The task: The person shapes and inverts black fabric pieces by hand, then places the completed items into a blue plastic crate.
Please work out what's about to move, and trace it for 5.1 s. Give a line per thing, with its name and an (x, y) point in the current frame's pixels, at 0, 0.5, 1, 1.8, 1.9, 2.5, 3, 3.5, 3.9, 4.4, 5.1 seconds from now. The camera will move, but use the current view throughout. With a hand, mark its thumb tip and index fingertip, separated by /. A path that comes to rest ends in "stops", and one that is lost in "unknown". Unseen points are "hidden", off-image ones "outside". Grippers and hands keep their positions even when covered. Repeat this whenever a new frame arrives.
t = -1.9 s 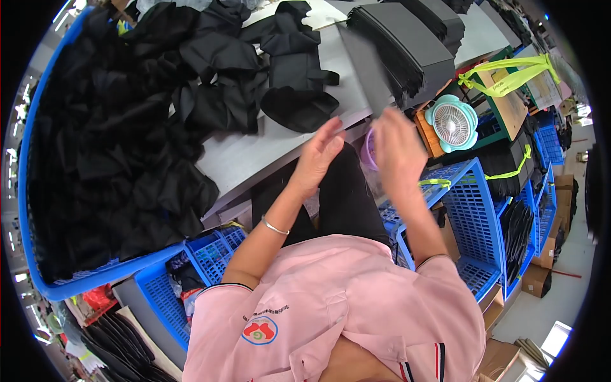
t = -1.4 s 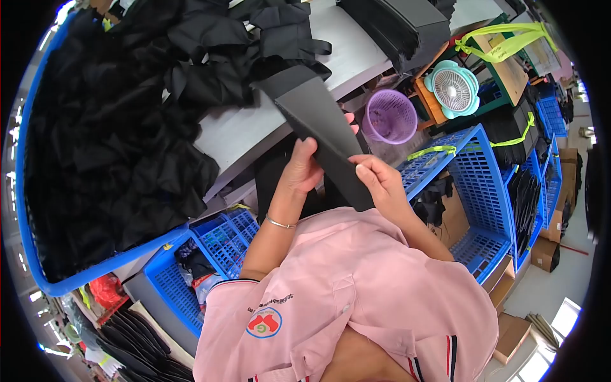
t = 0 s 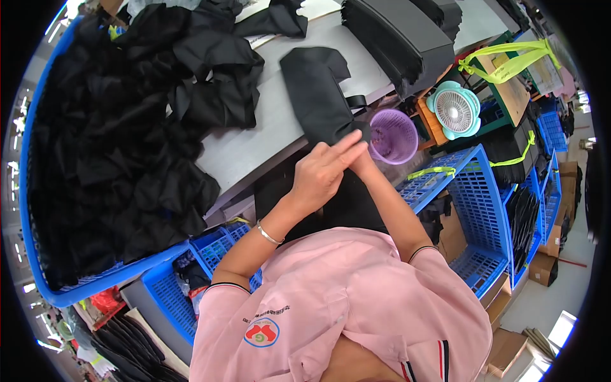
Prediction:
black fabric sleeve with strap loop: (320, 94) (336, 109) (333, 116) (327, 117) (328, 115) (308, 96) (313, 87) (312, 105) (316, 151) (321, 179) (380, 177)
dark gray stiffener panel: hidden hidden hidden hidden hidden hidden hidden hidden hidden (327, 160) (429, 171)
left hand: (337, 167)/(354, 146) (333, 169)/(323, 141) (323, 182)/(328, 185) (329, 176)/(329, 152) (331, 175)/(326, 151) (291, 159)/(295, 152) (313, 151)/(317, 144) (311, 177)/(315, 163) (299, 154)/(307, 147) (312, 182)/(316, 167) (369, 200)/(367, 174)
right hand: (328, 138)/(327, 125) (349, 124)/(334, 116) (352, 124)/(339, 116) (348, 131)/(331, 125) (344, 129)/(331, 124) (311, 146)/(306, 132) (305, 143)/(305, 130) (306, 163)/(312, 157) (334, 189)/(338, 186) (354, 194)/(347, 181) (422, 208)/(421, 204)

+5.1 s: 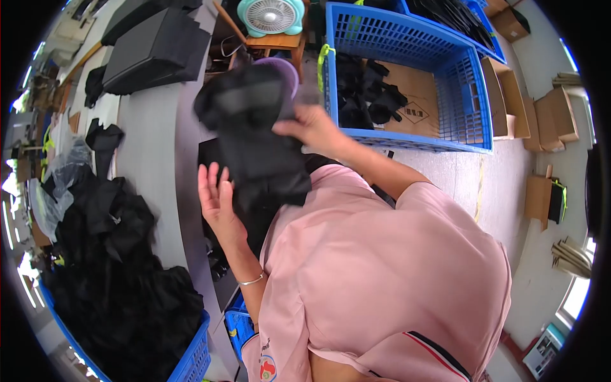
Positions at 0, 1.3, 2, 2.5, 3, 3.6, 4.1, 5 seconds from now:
black fabric sleeve with strap loop: (253, 138) (359, 84) (359, 84) (359, 84) hidden hidden hidden hidden
black fabric sleeve with strap loop: (133, 227) (133, 227) (133, 227) (133, 227) (133, 227) (133, 227) (149, 238) (163, 210)
left hand: (224, 183)/(208, 168) (261, 208)/(261, 201) (262, 214)/(261, 209) (240, 243)/(240, 237) (240, 246)/(239, 241) (145, 230)/(132, 237) (159, 257)/(148, 254) (182, 231)/(175, 227)
right hand: (281, 126)/(282, 121) (382, 165)/(384, 167) (395, 221)/(403, 199) (389, 197)/(397, 191) (379, 194)/(381, 194) (342, 151)/(345, 148) (160, 241)/(156, 241) (119, 213)/(119, 231)

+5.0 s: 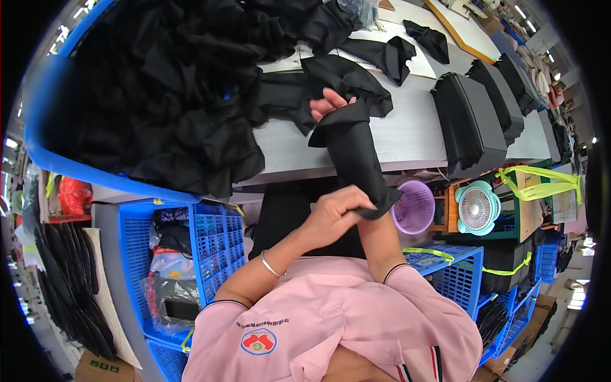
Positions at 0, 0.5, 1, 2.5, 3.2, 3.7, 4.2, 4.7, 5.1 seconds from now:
black fabric sleeve with strap loop: (353, 158) (352, 149) (314, 138) (360, 220) (315, 143) (312, 140) (318, 156) (323, 170) (307, 171)
left hand: (360, 208)/(367, 202) (331, 120)/(338, 116) (292, 92)/(291, 89) (346, 216)/(360, 214) (320, 154)/(320, 142) (318, 136)/(319, 121) (321, 154)/(320, 136) (338, 170)/(340, 142) (302, 176)/(306, 157)
right hand: (351, 94)/(326, 87) (336, 114)/(323, 101) (340, 189)/(332, 185) (304, 170)/(309, 178) (327, 174)/(330, 169) (307, 197)/(318, 193) (297, 226)/(306, 222) (363, 148)/(371, 141) (365, 164)/(360, 170)

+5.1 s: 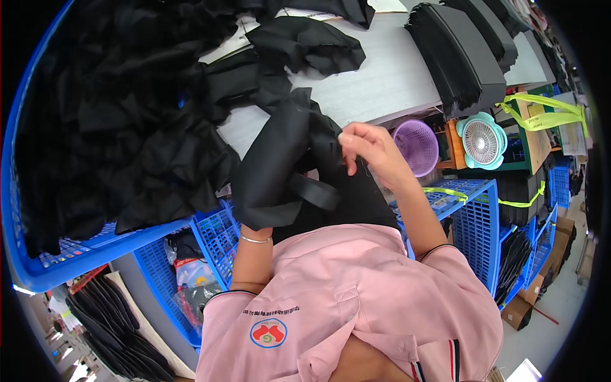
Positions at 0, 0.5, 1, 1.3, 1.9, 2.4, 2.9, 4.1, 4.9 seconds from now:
black fabric sleeve with strap loop: (282, 162) (295, 151) (315, 101) (322, 103) (330, 114) (327, 103) (341, 112) (346, 99) (328, 73)
left hand: (279, 168)/(278, 144) (293, 182)/(304, 161) (300, 144)/(298, 135) (301, 113)/(287, 80) (314, 120)/(317, 111) (292, 93)/(293, 86) (327, 135)/(338, 111) (320, 120)/(320, 84) (338, 59)/(320, 36)
right hand: (344, 140)/(340, 146) (359, 123)/(347, 119) (329, 24)/(324, 28) (369, 93)/(367, 67) (345, 91)/(347, 86) (370, 111)/(365, 103) (365, 126)/(357, 110) (384, 115)/(383, 88) (467, 56)/(477, 50)

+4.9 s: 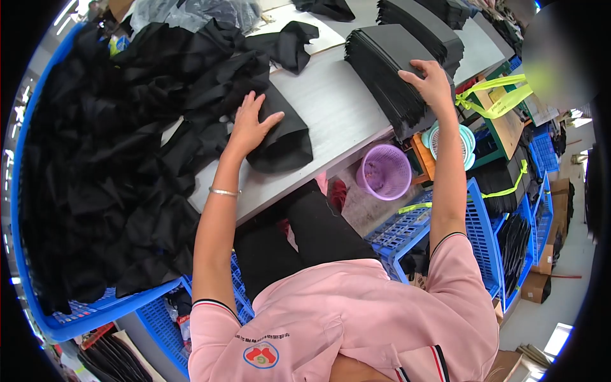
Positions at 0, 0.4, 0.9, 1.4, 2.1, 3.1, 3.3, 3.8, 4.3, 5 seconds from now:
black fabric sleeve with strap loop: (275, 129) (279, 124) (279, 124) (279, 124) (279, 124) (275, 146) (305, 129) (305, 131) (300, 144) (301, 152)
dark gray stiffener panel: (406, 55) (409, 56) (365, 152) (330, 199) (328, 186) (315, 206) (312, 210) (323, 209) hidden hidden
left hand: (280, 115)/(262, 95) (301, 160)/(299, 138) (332, 178)/(358, 183) (322, 197)/(345, 176) (296, 177)/(287, 165) (301, 213)/(314, 184) (288, 219)/(275, 184) (296, 190)/(289, 158) (301, 206)/(294, 171) (297, 209)/(287, 178)
right hand: (403, 72)/(414, 62) (407, 72)/(409, 73) (352, 199)/(355, 176) (345, 240)/(341, 227) (353, 213)/(352, 196) (309, 191)/(305, 184) (319, 165)/(310, 157) (324, 161)/(313, 153) (321, 152)/(306, 148) (321, 157)/(304, 150)

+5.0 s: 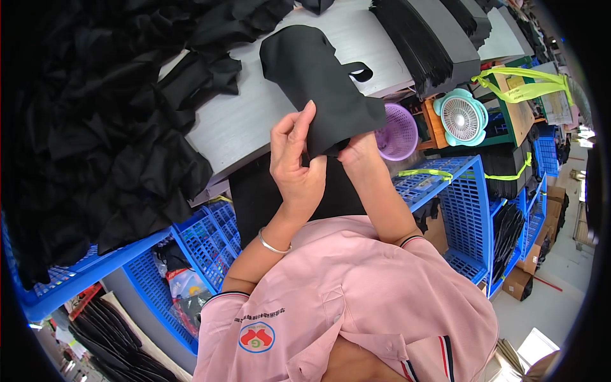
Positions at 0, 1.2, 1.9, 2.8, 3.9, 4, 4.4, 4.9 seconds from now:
black fabric sleeve with strap loop: (320, 88) (310, 75) (328, 86) (309, 130) (310, 151) (308, 153) (296, 136) (302, 152)
dark gray stiffener panel: hidden hidden hidden hidden (327, 150) (322, 152) (282, 91) (284, 106)
left hand: (315, 146)/(312, 105) (306, 144)/(310, 155) (330, 149)/(335, 141) (291, 137)/(304, 139) (272, 173)/(278, 158) (272, 171)/(276, 157) (284, 152)/(281, 160) (290, 164)/(288, 148)
right hand: (348, 91)/(329, 83) (307, 129)/(305, 121) (301, 143)/(308, 139) (308, 184)/(306, 174) (345, 138)/(331, 126) (337, 151)/(320, 134) (357, 93)/(359, 83) (320, 142)/(314, 133)

